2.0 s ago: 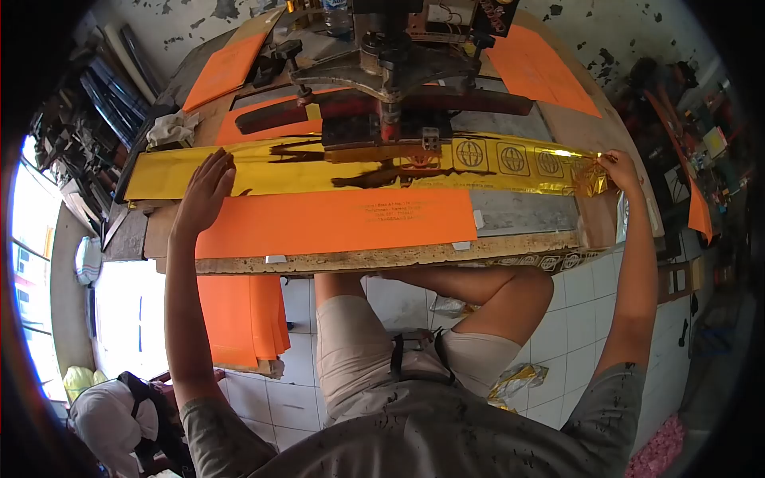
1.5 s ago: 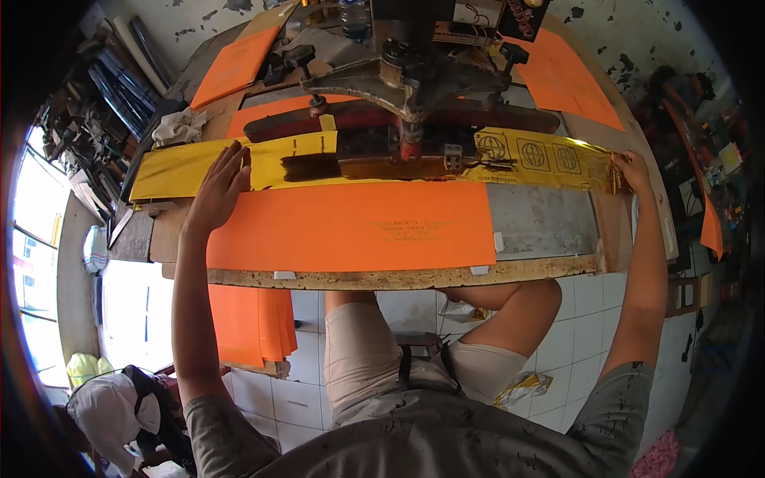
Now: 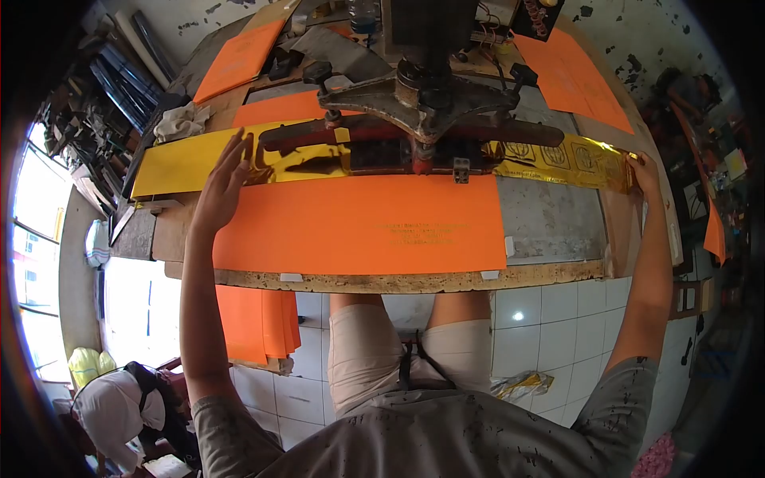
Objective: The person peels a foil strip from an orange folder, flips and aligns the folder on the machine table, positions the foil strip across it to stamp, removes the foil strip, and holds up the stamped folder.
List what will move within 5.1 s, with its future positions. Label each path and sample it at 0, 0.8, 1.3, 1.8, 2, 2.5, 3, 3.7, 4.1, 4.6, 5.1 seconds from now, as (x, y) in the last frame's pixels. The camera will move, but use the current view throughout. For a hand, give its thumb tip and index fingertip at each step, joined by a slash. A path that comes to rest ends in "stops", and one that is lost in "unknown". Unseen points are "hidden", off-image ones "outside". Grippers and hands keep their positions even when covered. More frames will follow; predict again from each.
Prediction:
gold foil strip: (329, 158) (319, 155) (319, 155) (319, 155) (321, 163) (331, 274) (316, 294) (333, 305) (337, 296) (340, 298) (342, 326)
left hand: (245, 161)/(247, 140) (279, 286)/(232, 280) (275, 288)/(234, 280) (272, 301)/(235, 286) (271, 320)/(236, 303) (442, 395)/(446, 344) (434, 419)/(455, 381) (431, 387)/(446, 368) (432, 383)/(444, 368) (427, 384)/(440, 365) (394, 417)/(397, 387)
right hand: (629, 155)/(630, 154) (590, 218)/(598, 208) (534, 227)/(542, 198) (520, 208)/(523, 186) (524, 237)/(525, 217) (505, 421)/(505, 405) (486, 394)/(512, 366) (530, 376)/(522, 376) (536, 361)/(522, 360) (523, 373)/(520, 368) (510, 409)/(518, 392)

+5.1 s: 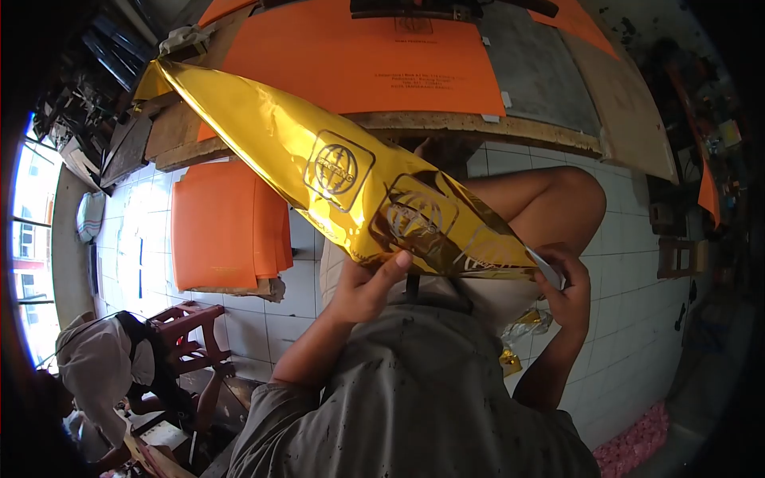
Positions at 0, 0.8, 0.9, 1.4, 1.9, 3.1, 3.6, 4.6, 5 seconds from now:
gold foil strip: (341, 173) (379, 139) (375, 132) (380, 66) (380, 26) outside outside outside outside
left hand: (404, 257)/(405, 219) (247, 145)/(242, 143) (234, 104)/(220, 88) (245, 64)/(242, 52) (242, 37)/(247, 24) (255, 21)/(253, 15) (203, 42)/(204, 28) (274, 158)/(234, 141) (269, 167)/(233, 142)
right hand: (534, 274)/(539, 252) (584, 230)/(577, 233) (587, 218)/(582, 225) (594, 108)/(598, 119) (549, 30)/(557, 44) (537, 20)/(543, 29) (562, 29)/(571, 23) (540, 96)/(543, 82) (506, 41)/(506, 32)

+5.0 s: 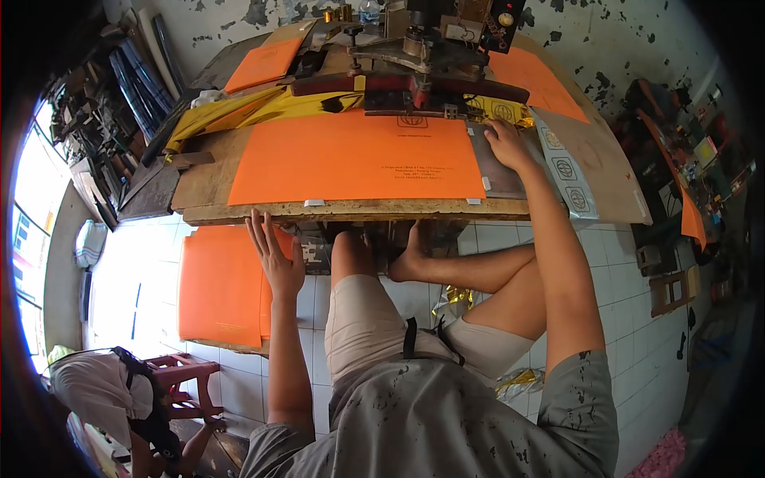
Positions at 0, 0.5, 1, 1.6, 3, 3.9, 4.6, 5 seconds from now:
gold foil strip: (305, 105) (316, 109) (332, 118) (370, 168) (340, 290) (310, 296) (232, 321) (240, 329)
left hand: (293, 237)/(265, 212) (297, 238)/(267, 213) (297, 239)/(268, 213) (420, 270)/(418, 237) (344, 327)/(355, 260) (251, 305)/(260, 268) (185, 305)/(196, 292) (204, 317)/(202, 311)
right hand: (487, 130)/(487, 120) (486, 130)/(484, 121) (495, 133)/(493, 125) (527, 206)/(521, 202) (514, 246)/(512, 236) (530, 306)/(529, 300) (527, 226)/(548, 210) (520, 232)/(543, 213)

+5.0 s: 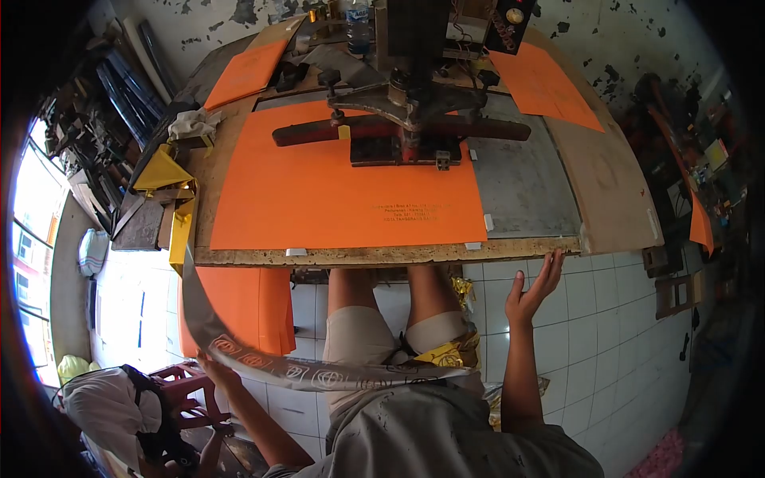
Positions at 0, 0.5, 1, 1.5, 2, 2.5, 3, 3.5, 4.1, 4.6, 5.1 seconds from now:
gold foil strip: (239, 358) (267, 328) stops
orange folder: (349, 182) (349, 182) (342, 174) (340, 176) (365, 286) (337, 60) outside outside outside outside outside
left hand: (203, 349)/(201, 341) (232, 251)/(216, 233) (233, 216)/(216, 205) (196, 206)/(187, 184) (233, 297)/(231, 275) (78, 140)/(93, 119) unknown
right hand: (523, 272)/(550, 254) (504, 242)/(516, 222) (458, 201)/(480, 187) (467, 194)/(474, 174) (493, 285)/(495, 248) (639, 56)/(635, 18) unknown

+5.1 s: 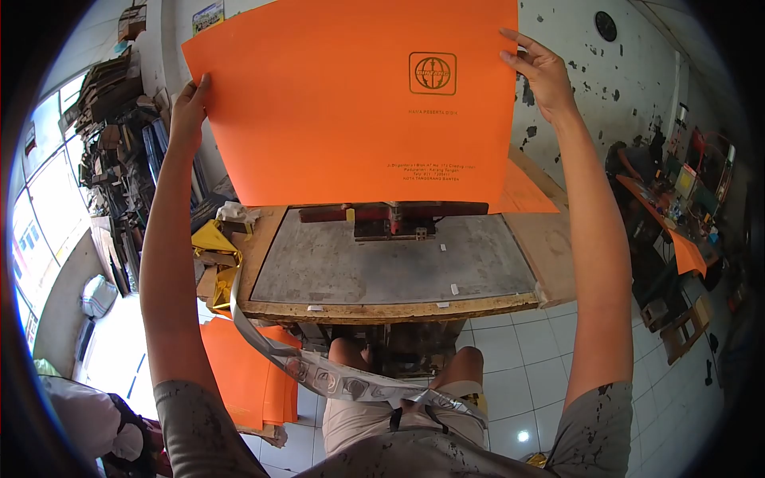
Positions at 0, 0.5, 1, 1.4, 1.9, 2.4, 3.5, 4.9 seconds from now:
left hand: (204, 75)/(213, 76) (200, 78)/(209, 79) (200, 79)/(208, 81) (199, 79)/(208, 82) (199, 83)/(208, 84) stops

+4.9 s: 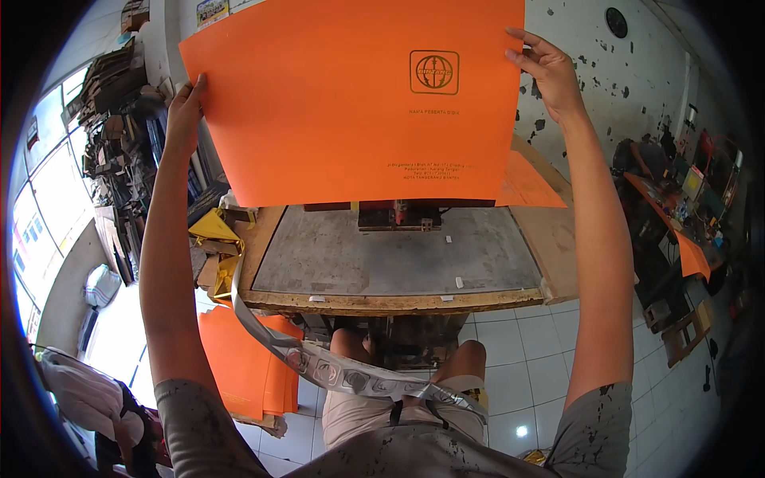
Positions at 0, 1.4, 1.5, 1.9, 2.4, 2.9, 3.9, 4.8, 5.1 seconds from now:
orange folder: (359, 99) (363, 95) (363, 94) (361, 84) (363, 81) (364, 82) (362, 81) (373, 95) (369, 90)
left hand: (202, 75)/(210, 76) (202, 66)/(212, 69) (202, 66)/(212, 68) (201, 54)/(211, 57) (202, 52)/(211, 55) (203, 54)/(212, 56) (196, 51)/(205, 54) (213, 63)/(222, 65) (210, 63)/(219, 66)
right hand: (509, 54)/(504, 32) (516, 47)/(511, 26) (515, 45)/(510, 23) (515, 34)/(508, 14) (515, 29)/(510, 11) (515, 29)/(511, 11) (522, 23)/(516, 2) (531, 35)/(524, 15) (526, 37)/(520, 16)

